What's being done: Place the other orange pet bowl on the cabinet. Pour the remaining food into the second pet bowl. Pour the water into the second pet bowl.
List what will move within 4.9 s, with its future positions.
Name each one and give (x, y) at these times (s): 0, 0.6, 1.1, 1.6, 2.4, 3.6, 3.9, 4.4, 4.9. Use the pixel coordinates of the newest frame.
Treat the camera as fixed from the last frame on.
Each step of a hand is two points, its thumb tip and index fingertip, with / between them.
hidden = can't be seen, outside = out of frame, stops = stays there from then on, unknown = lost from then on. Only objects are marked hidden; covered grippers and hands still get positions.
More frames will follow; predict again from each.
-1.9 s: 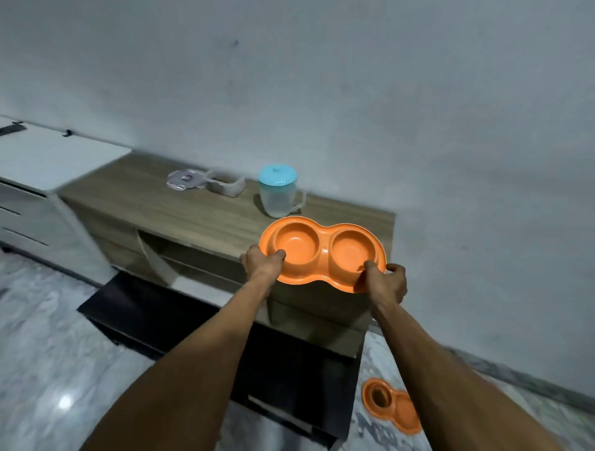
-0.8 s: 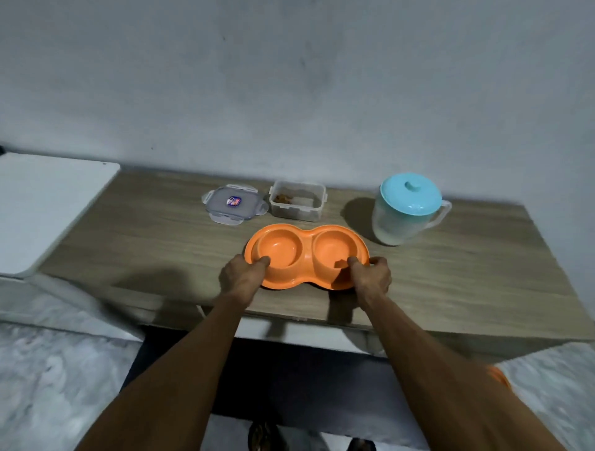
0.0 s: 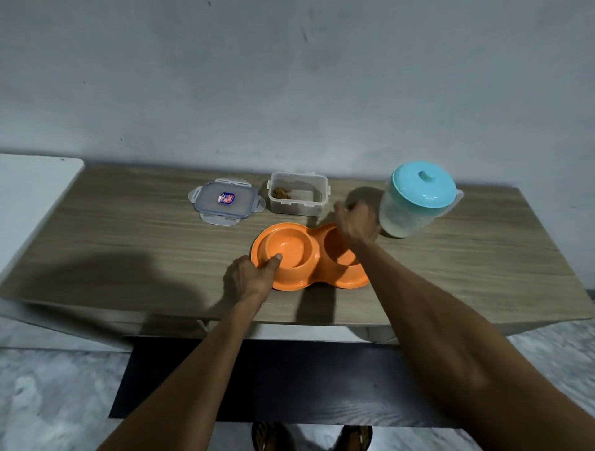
orange double pet bowl: (313, 256) (314, 256) (315, 261) (308, 267) (310, 265) (314, 256) (317, 256) stops
clear plastic food container: (298, 194) (306, 192) (311, 208) (301, 221) (292, 228) (300, 193) stops
left hand: (279, 254)/(258, 266) (290, 282)/(258, 243) (289, 286)/(258, 241) (287, 285)/(259, 241) (286, 284)/(259, 242) (291, 285)/(255, 240) (334, 273)/(301, 224) (355, 274)/(322, 231) (354, 269)/(323, 228)
right hand: (338, 201)/(347, 210) (325, 194)/(332, 194) (330, 218)/(343, 219) (315, 245)/(323, 241) (309, 254)/(319, 248) (350, 199)/(344, 202) (397, 225)/(389, 229) (471, 194)/(456, 203) (445, 190)/(444, 198)

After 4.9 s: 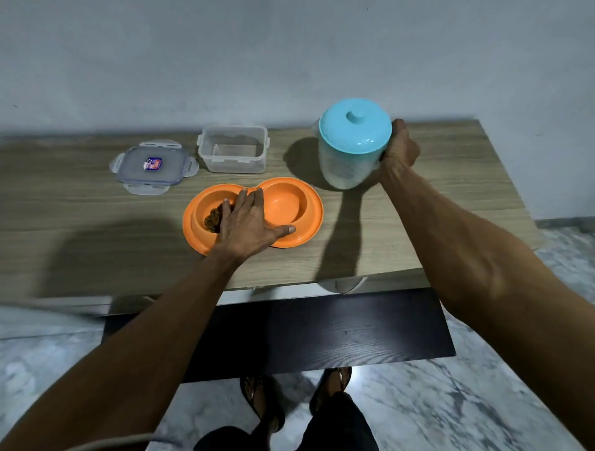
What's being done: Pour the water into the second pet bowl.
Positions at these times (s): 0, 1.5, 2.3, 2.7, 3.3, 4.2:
water pitcher with blue lid: (353, 143) (335, 172) (337, 170) (336, 169) (333, 168) (345, 148)
right hand: (385, 128)/(383, 137) (361, 121)/(369, 144) (361, 117)/(370, 140) (359, 115)/(366, 138) (355, 114)/(364, 135) (383, 127)/(382, 136)

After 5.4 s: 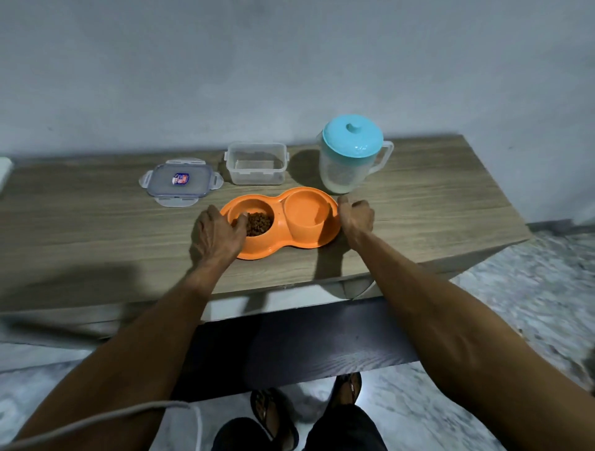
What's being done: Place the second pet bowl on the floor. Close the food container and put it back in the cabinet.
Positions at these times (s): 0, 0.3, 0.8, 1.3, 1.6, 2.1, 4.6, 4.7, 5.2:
orange double pet bowl: (280, 221) (279, 222) (305, 232) (453, 251) (574, 271) outside (493, 292) (488, 295) (488, 295)
left hand: (243, 213)/(212, 212) (236, 220)/(219, 234) (268, 229)/(253, 242) (431, 249)/(398, 252) (560, 263)/(521, 265) outside (496, 286)/(485, 288) (504, 278)/(492, 279) (568, 224)/(541, 227)
right hand: (343, 196)/(353, 207) (323, 209)/(337, 215) (357, 223)/(367, 234) (551, 263)/(544, 273) outside outside (526, 280)/(531, 285) (532, 271)/(530, 279) (593, 219)/(576, 223)

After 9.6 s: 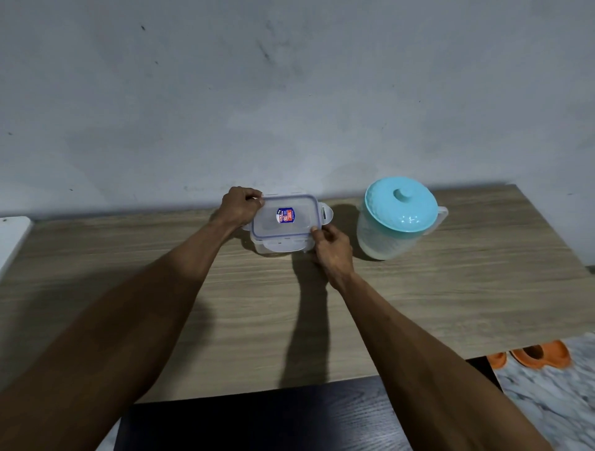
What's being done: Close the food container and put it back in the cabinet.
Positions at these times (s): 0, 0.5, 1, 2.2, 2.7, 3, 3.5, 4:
clear plastic food container: (286, 236) (281, 235) (277, 234) (283, 233) (282, 234) (283, 256) (278, 373) outside
clip-lock container lid with label: (285, 218) (282, 217) (279, 220) (286, 219) (286, 218) (285, 235) (277, 330) (262, 436)
left hand: (262, 202)/(259, 198) (269, 224)/(249, 216) (264, 232)/(252, 223) (263, 232)/(246, 217) (261, 229)/(260, 226) (256, 251)/(254, 245) (235, 380)/(226, 358) outside
right hand: (311, 226)/(313, 226) (293, 229)/(313, 200) (284, 254)/(276, 196) (303, 221)/(311, 225) (304, 222)/(311, 226) (306, 243)/(313, 243) (318, 363)/(322, 347) outside

